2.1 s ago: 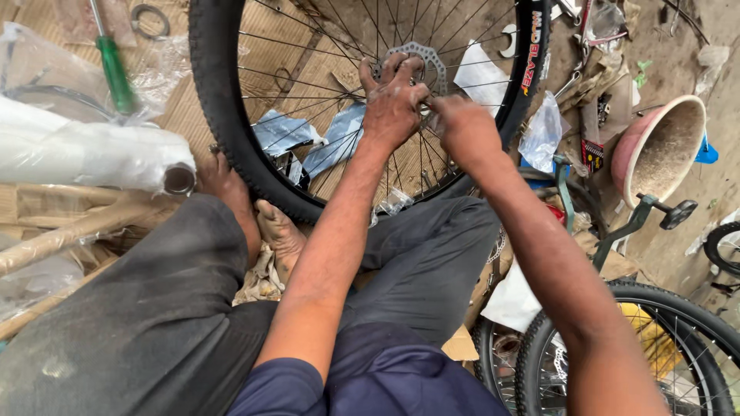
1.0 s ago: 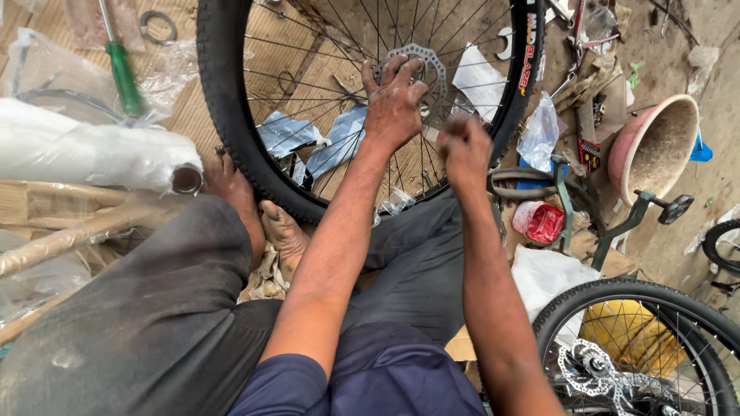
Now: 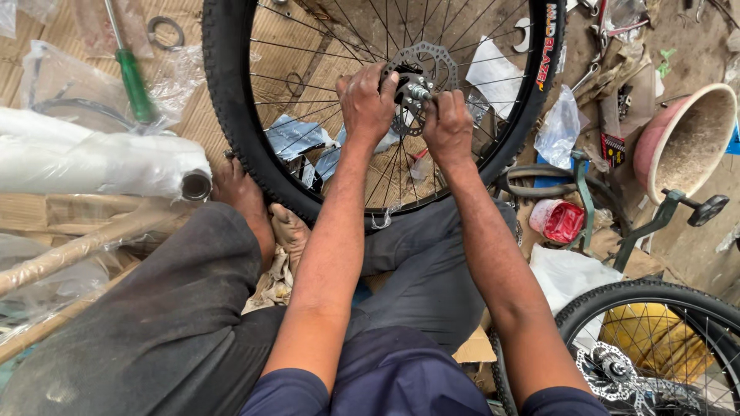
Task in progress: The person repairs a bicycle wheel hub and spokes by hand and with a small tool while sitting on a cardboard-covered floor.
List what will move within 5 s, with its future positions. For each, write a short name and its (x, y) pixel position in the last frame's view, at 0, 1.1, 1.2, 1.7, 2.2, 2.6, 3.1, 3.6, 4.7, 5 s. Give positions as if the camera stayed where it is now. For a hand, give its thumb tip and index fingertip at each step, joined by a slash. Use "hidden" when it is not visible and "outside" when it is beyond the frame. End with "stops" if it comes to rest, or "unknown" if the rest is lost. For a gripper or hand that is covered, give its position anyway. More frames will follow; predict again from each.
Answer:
right hand: (431, 102)/(436, 100) (429, 103)/(433, 98) (428, 103)/(433, 99) (435, 100)/(434, 93) (434, 100)/(436, 95) (428, 103)/(431, 103) (426, 105)/(435, 106) (432, 101)/(437, 100) (427, 98)/(434, 101) (425, 133)/(427, 131)

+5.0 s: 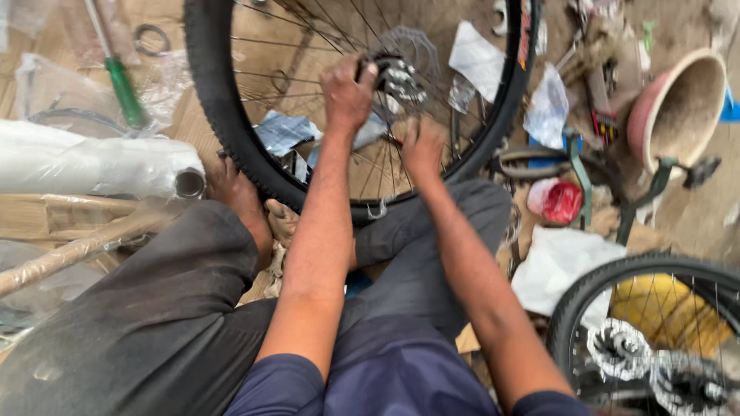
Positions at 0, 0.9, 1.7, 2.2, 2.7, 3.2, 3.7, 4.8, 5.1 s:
red Y-shaped hex wrench: (397, 142) hidden (429, 144) (450, 133) (428, 149) (429, 116) (416, 104) (424, 109) (428, 111)
left hand: (373, 66)/(362, 55) (374, 72)/(361, 55) (408, 87)/(403, 89) (428, 116)/(434, 116) (428, 123)/(430, 134) (420, 103)/(428, 104) (409, 104)/(419, 104) (411, 101)/(424, 103) (417, 101)/(426, 102)
right hand: (412, 122)/(414, 120) (407, 148)/(408, 140) (438, 144)/(444, 127) (465, 130)/(472, 114) (439, 136)/(437, 124) (432, 117)/(427, 101) (429, 115)/(422, 103) (427, 92)/(421, 96) (440, 101)/(431, 102)

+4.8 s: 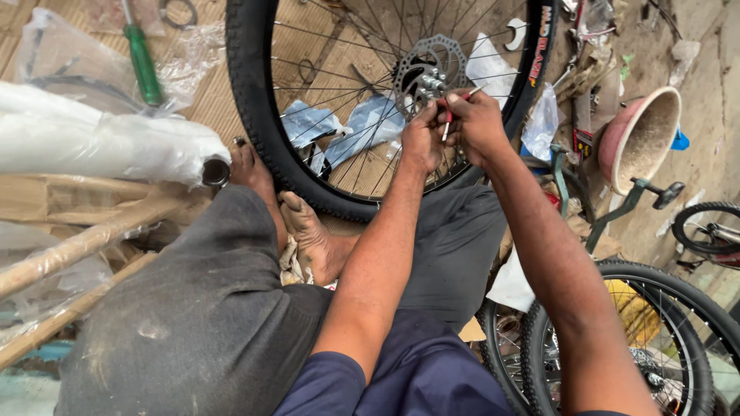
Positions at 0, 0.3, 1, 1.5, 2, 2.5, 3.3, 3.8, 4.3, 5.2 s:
red Y-shaped hex wrench: (451, 111) (453, 114) (453, 103) (441, 100) (443, 103) (442, 99) (448, 102) (458, 102) (445, 104) (455, 91)
right hand: (452, 95)/(445, 98) (464, 105)/(453, 105) (461, 105)/(471, 107) (447, 106)/(455, 103) (443, 97)/(457, 98) (446, 86)/(451, 106) (452, 94)/(459, 108) (453, 106)/(465, 108) (465, 114)/(465, 95) (465, 80)/(474, 85)

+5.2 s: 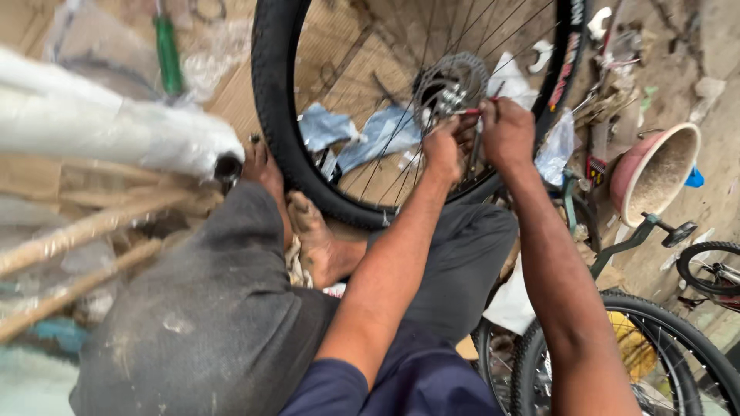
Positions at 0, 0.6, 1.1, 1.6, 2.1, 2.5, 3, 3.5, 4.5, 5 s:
red Y-shaped hex wrench: (473, 112) (478, 98) (474, 99) (470, 101) (475, 99) (476, 105) (476, 103) (474, 99) (467, 102) (474, 103)
left hand: (453, 118)/(466, 114) (466, 105)/(478, 102) (467, 109)/(475, 107) (464, 107)/(474, 108) (462, 109)/(457, 92) (470, 102)/(473, 87) stops
right hand: (484, 102)/(493, 109) (480, 101)/(488, 93) (477, 107)/(483, 95) (476, 113)/(480, 96) (474, 89)/(482, 97) (493, 110)/(498, 95) (482, 109)/(491, 103) (475, 102)/(490, 102) (470, 92)/(474, 107) (475, 97)/(483, 120)

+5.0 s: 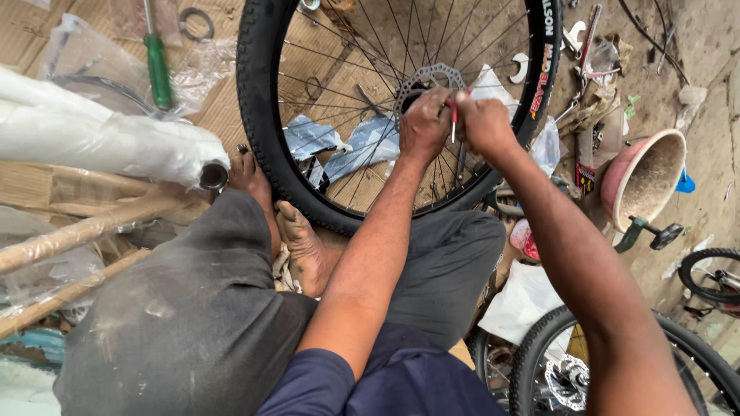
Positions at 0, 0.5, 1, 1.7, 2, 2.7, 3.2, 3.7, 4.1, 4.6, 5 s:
red Y-shaped hex wrench: (456, 105) (452, 108) (460, 95) hidden hidden (453, 105) (450, 103) (454, 97) (450, 90) (460, 102) (448, 103)
left hand: (451, 101)/(450, 90) (450, 103)/(449, 92) (449, 102)/(450, 88) (453, 107)/(451, 94) (451, 104)/(449, 92) (445, 104)/(448, 86) (452, 100)/(448, 90) (422, 103)/(421, 90) (407, 90)/(396, 78) (410, 95)/(397, 75) (421, 100)/(399, 75)
right hand: (456, 100)/(465, 121) (463, 96)/(469, 113) (450, 105)/(467, 117) (459, 119)/(459, 100) (462, 128)/(460, 106) (463, 86)/(478, 76) (463, 101)/(461, 96) (455, 99)/(463, 95) (449, 96)/(455, 95) (451, 90)/(454, 94) (448, 108)/(452, 104)

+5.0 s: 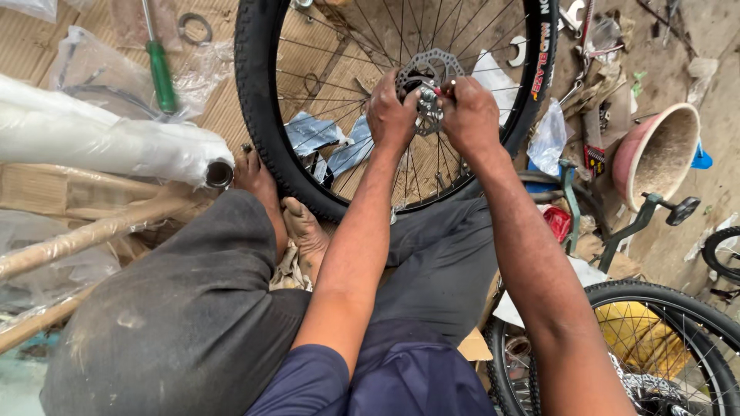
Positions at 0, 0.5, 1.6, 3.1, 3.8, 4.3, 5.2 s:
red Y-shaped hex wrench: (444, 91) (442, 91) (442, 102) (429, 103) hidden hidden (455, 98)
left hand: (418, 90)/(394, 66) (419, 94)/(392, 66) (433, 98)/(434, 82) (425, 100)/(428, 80) (406, 95)/(394, 74) (406, 95)/(394, 67) (431, 112)/(431, 112)
right hand: (444, 97)/(448, 92) (440, 98)/(448, 96) (445, 99)/(459, 107) (444, 101)/(442, 87) (446, 100)/(449, 92) (440, 97)/(450, 94) (458, 100)/(465, 101)

